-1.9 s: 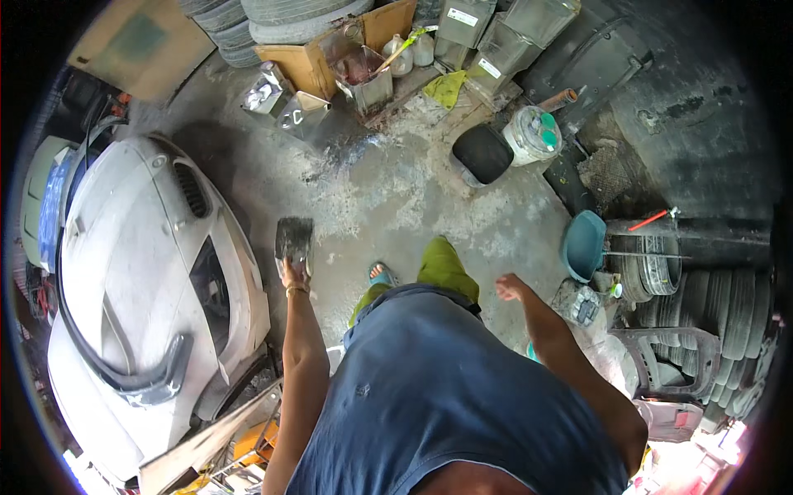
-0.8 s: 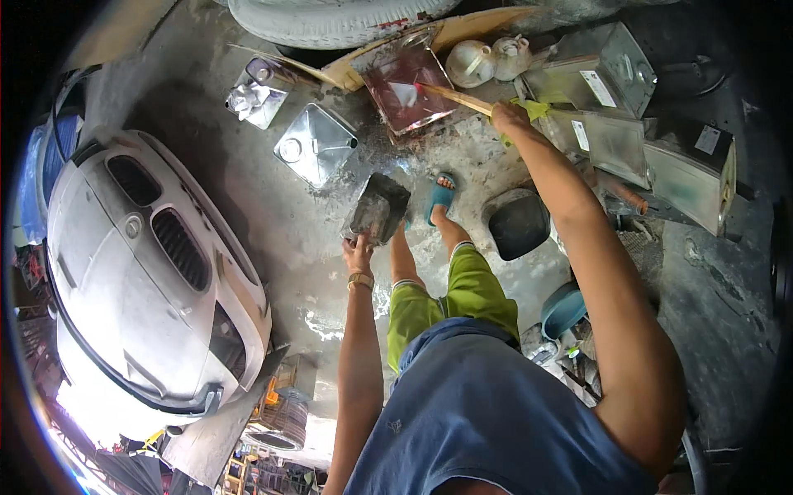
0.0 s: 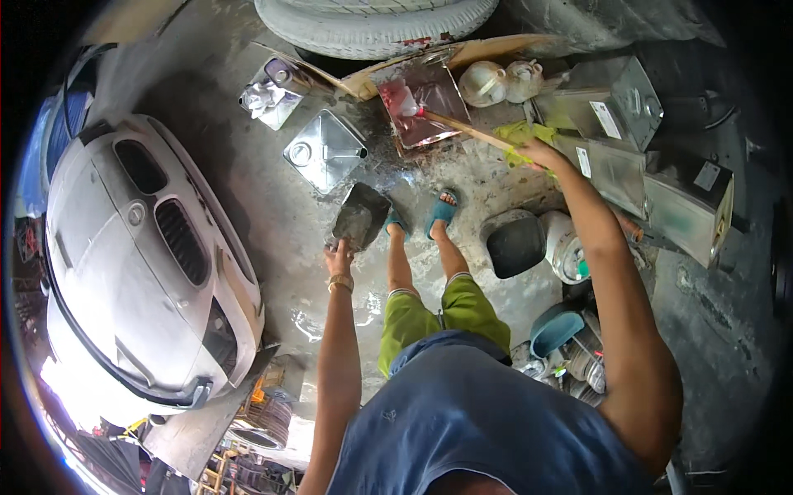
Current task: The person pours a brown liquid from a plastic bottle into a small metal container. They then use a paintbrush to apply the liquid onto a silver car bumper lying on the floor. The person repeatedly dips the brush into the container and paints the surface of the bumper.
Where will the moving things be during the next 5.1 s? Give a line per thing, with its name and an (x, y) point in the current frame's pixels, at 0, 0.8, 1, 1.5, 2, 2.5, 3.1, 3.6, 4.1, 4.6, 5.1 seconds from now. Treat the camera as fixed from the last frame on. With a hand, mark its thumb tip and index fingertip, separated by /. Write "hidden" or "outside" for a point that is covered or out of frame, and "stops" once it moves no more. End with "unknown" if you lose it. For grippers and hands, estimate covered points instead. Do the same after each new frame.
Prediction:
small rectangular metal container: (361, 217) (392, 133) (394, 125) (380, 131) (371, 150) (364, 160) (376, 149) (395, 127) (385, 141) (382, 165) (374, 169)
plastic scoop with long wooden handle: (467, 129) (531, 153) (532, 146) (521, 140) (467, 113) (466, 130) (513, 153) (533, 140) (505, 141) (454, 121) (462, 157)
left hand: (345, 236)/(338, 238) (384, 140)/(373, 153) (388, 132)/(377, 144) (366, 152)/(364, 158) (346, 176)/(350, 174) (342, 185)/(342, 186) (363, 168)/(357, 175) (389, 137)/(379, 147) (366, 164)/(368, 167) (359, 192)/(360, 193) (355, 195)/(357, 197)
right hand: (513, 144)/(521, 156) (611, 240)/(613, 245) (616, 243)/(619, 240) (604, 223)/(601, 224) (483, 136)/(483, 142) (497, 150)/(503, 159) (587, 220)/(583, 220) (623, 244)/(627, 231) (574, 205)/(569, 195) (476, 137)/(478, 138) (499, 173)/(500, 180)

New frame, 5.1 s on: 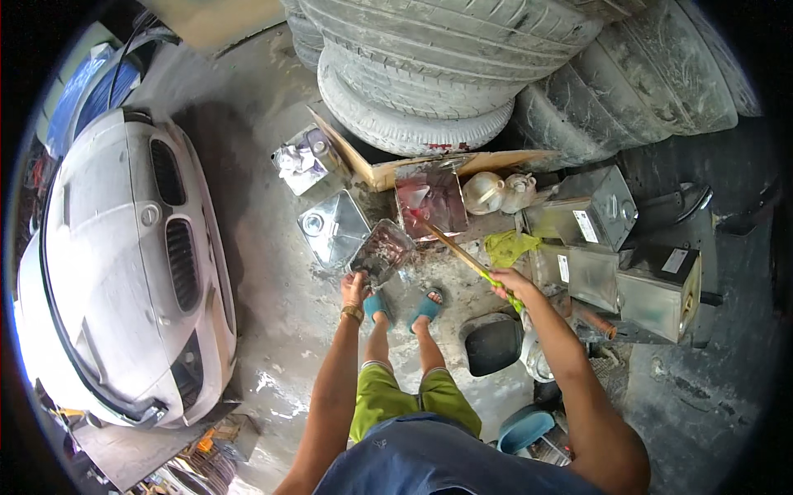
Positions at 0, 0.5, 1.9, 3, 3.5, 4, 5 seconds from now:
small rectangular metal container: (382, 252) (393, 237) (379, 237) (377, 236) (407, 220) (401, 222) (374, 248)
plastic scoop with long wooden handle: (461, 254) (503, 268) (465, 222) (492, 273) (526, 261) (521, 256) (467, 258)
left hand: (360, 272)/(361, 274) (377, 251)/(372, 255) (357, 255)/(351, 257) (360, 251)/(353, 253) (398, 230)/(385, 233) (381, 238)/(376, 238) (351, 266)/(346, 268)
right hand: (490, 273)/(490, 279) (558, 342)/(556, 330) (490, 237)/(491, 239) (535, 334)/(533, 336) (590, 361)/(596, 348) (580, 352)/(579, 343) (499, 286)/(499, 294)

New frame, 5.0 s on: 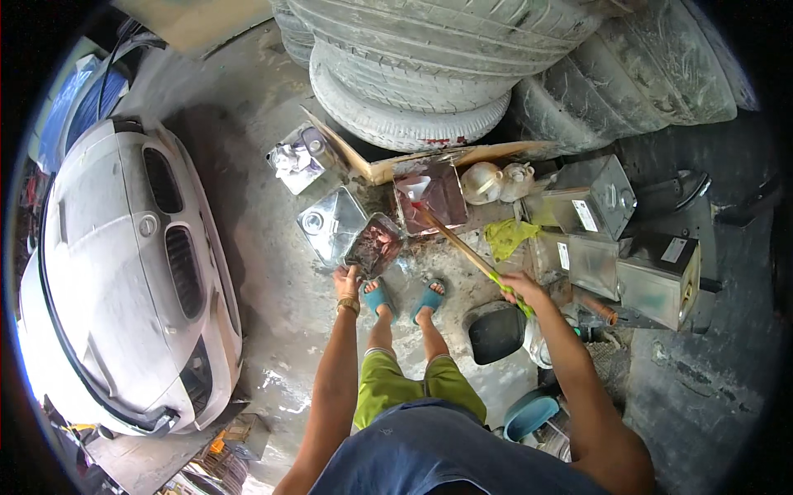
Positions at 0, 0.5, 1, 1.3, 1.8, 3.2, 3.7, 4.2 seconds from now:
small rectangular metal container: (374, 245) (399, 223) (417, 215) (396, 227) (312, 372) outside outside outside
plastic scoop with long wooden handle: (467, 251) (523, 257) (540, 237) (531, 241) (448, 224) hidden hidden hidden
left hand: (352, 264)/(347, 266) (386, 235)/(376, 239) (405, 229)/(398, 232) (377, 255)/(374, 255) (320, 397)/(317, 391) outside outside outside
right hand: (500, 278)/(500, 286) (587, 345)/(585, 336) (609, 337)/(613, 325) (598, 315)/(596, 311) (454, 207)/(453, 217) outside (275, 467)/(273, 465) outside

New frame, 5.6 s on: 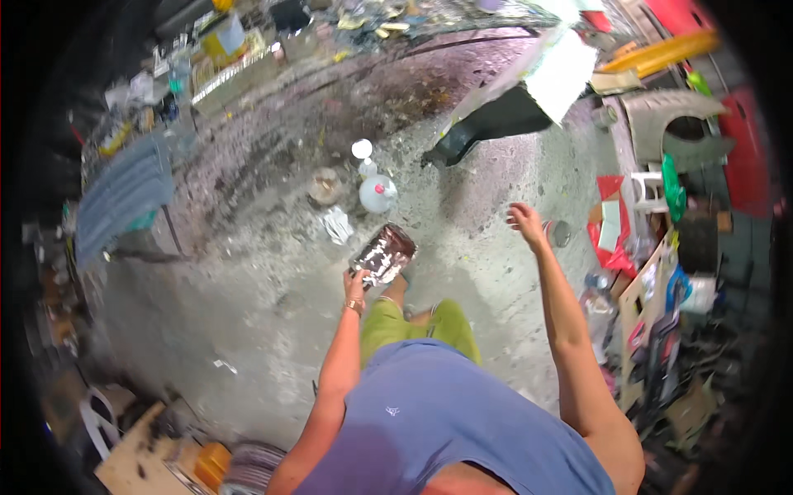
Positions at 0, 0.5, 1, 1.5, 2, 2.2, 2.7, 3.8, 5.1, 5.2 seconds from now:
small rectangular metal container: (384, 255) (383, 258) (384, 257) (390, 228) (396, 216) (397, 219) (395, 218) (378, 224) (327, 222) (318, 207)
plastic jug with red cap: (378, 193) (378, 193) (381, 194) (437, 192) (456, 187) (465, 187) (470, 191) (419, 194) (367, 202) (367, 202)
left hand: (366, 266)/(360, 261) (377, 278)/(371, 276) (382, 275)/(376, 278) (389, 243)/(374, 251) (398, 229)/(379, 236) (398, 230)/(379, 237) (395, 227)/(381, 233) (380, 242)/(367, 249) (331, 242)/(329, 240) (318, 229)/(317, 228)
right hand: (513, 208)/(508, 206) (404, 198)/(406, 194) (390, 197)/(392, 194) (420, 207)/(425, 199) (427, 205)/(428, 202) (431, 206)/(430, 203) (431, 213)/(431, 211) (411, 204)/(415, 197) (426, 76)/(425, 76) (432, 3)/(444, 3)

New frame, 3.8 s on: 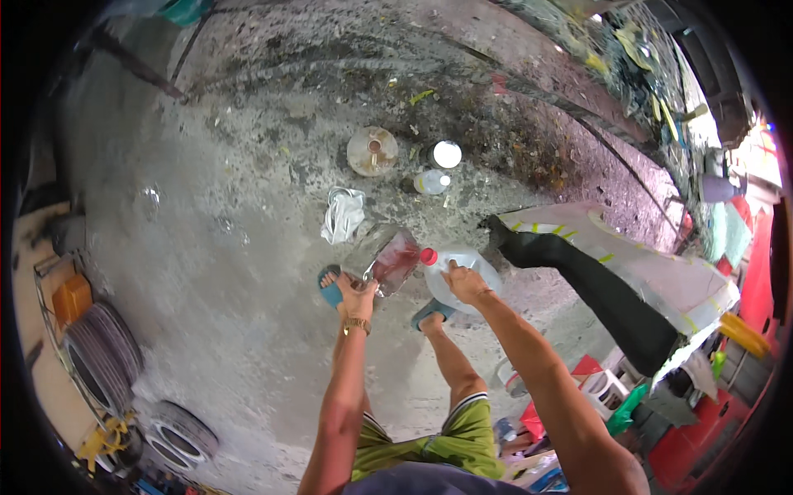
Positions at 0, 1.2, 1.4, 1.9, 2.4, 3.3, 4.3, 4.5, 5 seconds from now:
small rectangular metal container: (388, 259) (336, 235) (342, 208) (392, 164) (411, 190) (425, 204) (465, 209) (498, 213) (534, 370)
plastic jug with red cap: (461, 275) (399, 218) stops
wooden-handled paintbrush: hidden (692, 118) (692, 118) (698, 129) (660, 69) (668, 54) (720, 90) hidden (610, 442)
left hand: (373, 281)/(351, 272) (317, 276)/(317, 257) (314, 252)/(315, 232) (372, 223)/(359, 198) (399, 248)/(377, 227) (420, 269)/(378, 238) (433, 267)/(408, 236) (453, 261)/(423, 228) (496, 389)/(477, 368)
right hand: (442, 274)/(452, 267) (635, 211)/(630, 205) (703, 150)/(702, 158) (694, 120)/(690, 127) (655, 68)/(645, 64) (670, 58)/(663, 60) (715, 90)/(709, 84) (769, 200)/(762, 184) (601, 436)/(600, 423)

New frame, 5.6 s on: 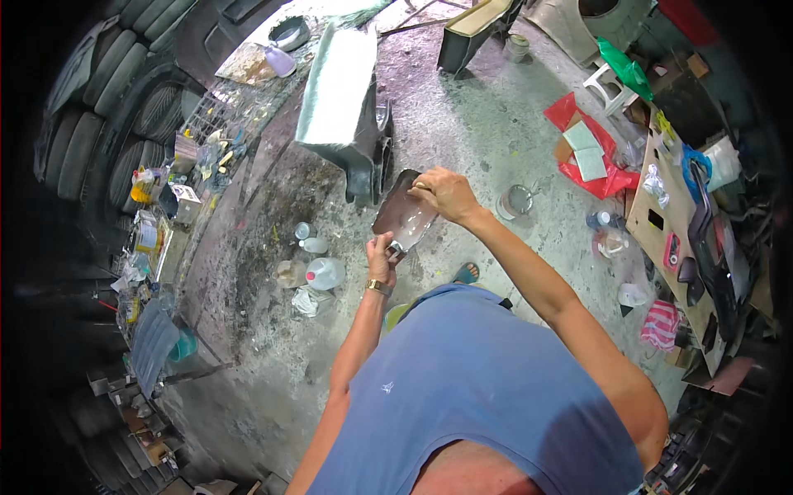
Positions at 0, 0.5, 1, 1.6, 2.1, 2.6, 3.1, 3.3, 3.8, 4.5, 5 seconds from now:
small rectangular metal container: (405, 213) (447, 164) (420, 102) (354, 85) (341, 89) (340, 97) stops
wooden-handled paintbrush: (420, 189) (473, 136) (431, 68) (352, 46) (336, 57) (333, 60) (338, 65) (332, 77) (330, 69) (327, 67) (342, 73)
left hand: (387, 234)/(385, 237) (430, 184)/(432, 190) (408, 122)/(403, 129) (352, 103)/(353, 110) (349, 100)/(347, 113) (347, 109)/(339, 125) (346, 113)/(337, 131) stops
right hand: (417, 192)/(424, 191) (476, 141)/(476, 138) (438, 67)/(436, 65) (366, 45)/(357, 44) (347, 51)/(339, 52) (341, 54)/(334, 56) (342, 55)/(336, 57) (340, 70)/(333, 72) (337, 58)/(332, 61) (327, 59)/(322, 61) (342, 64)/(340, 65)

